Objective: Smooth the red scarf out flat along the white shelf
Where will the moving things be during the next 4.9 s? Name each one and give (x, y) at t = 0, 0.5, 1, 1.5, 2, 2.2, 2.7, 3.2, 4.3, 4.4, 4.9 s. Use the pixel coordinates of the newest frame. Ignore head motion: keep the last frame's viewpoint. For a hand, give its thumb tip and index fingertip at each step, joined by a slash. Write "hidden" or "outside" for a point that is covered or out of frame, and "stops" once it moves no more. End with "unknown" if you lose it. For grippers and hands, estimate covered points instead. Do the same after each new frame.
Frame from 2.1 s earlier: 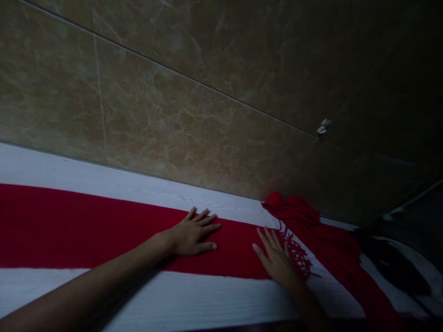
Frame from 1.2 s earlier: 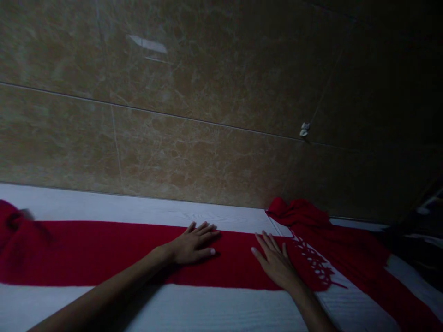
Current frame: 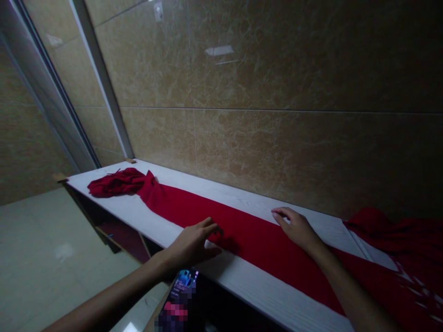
long red fringed scarf: (215, 218) (215, 218) (215, 218) (207, 213) (208, 214) (207, 214) (204, 210) (211, 207) (220, 221) (229, 226) (237, 240)
left hand: (218, 250)/(223, 236) (227, 248)/(227, 244) (223, 243)/(222, 240) (216, 237)/(218, 235) (233, 243)/(237, 238) (233, 241)/(238, 239) (228, 235)/(237, 233) (236, 230)/(243, 227) (371, 289)/(353, 283) (386, 308)/(369, 302) outside
right hand: (274, 213)/(270, 214) (249, 208)/(248, 208) (247, 210)/(250, 214) (245, 210)/(248, 213) (245, 210)/(243, 208) (243, 210)/(240, 207) (238, 206)/(231, 201) (240, 195)/(237, 187) (327, 210)/(316, 195) (336, 219)/(323, 205) (338, 243)/(329, 231)

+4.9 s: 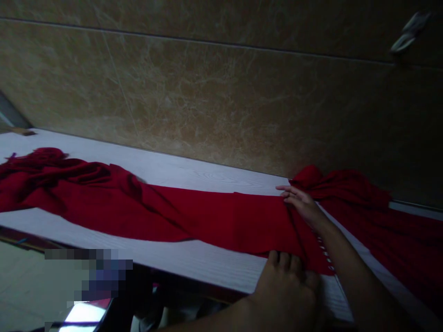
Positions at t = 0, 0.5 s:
left hand: (328, 311)/(308, 280) outside/(320, 279)

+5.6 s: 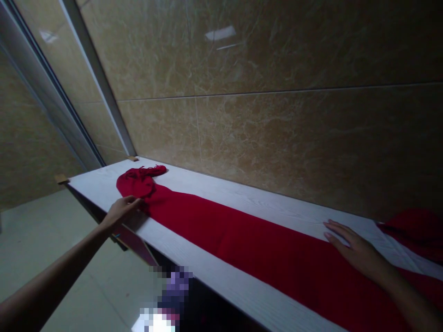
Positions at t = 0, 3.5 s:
left hand: (143, 198)/(140, 206) (204, 184)/(197, 183)
right hand: (325, 233)/(321, 226) (341, 247)/(334, 237)

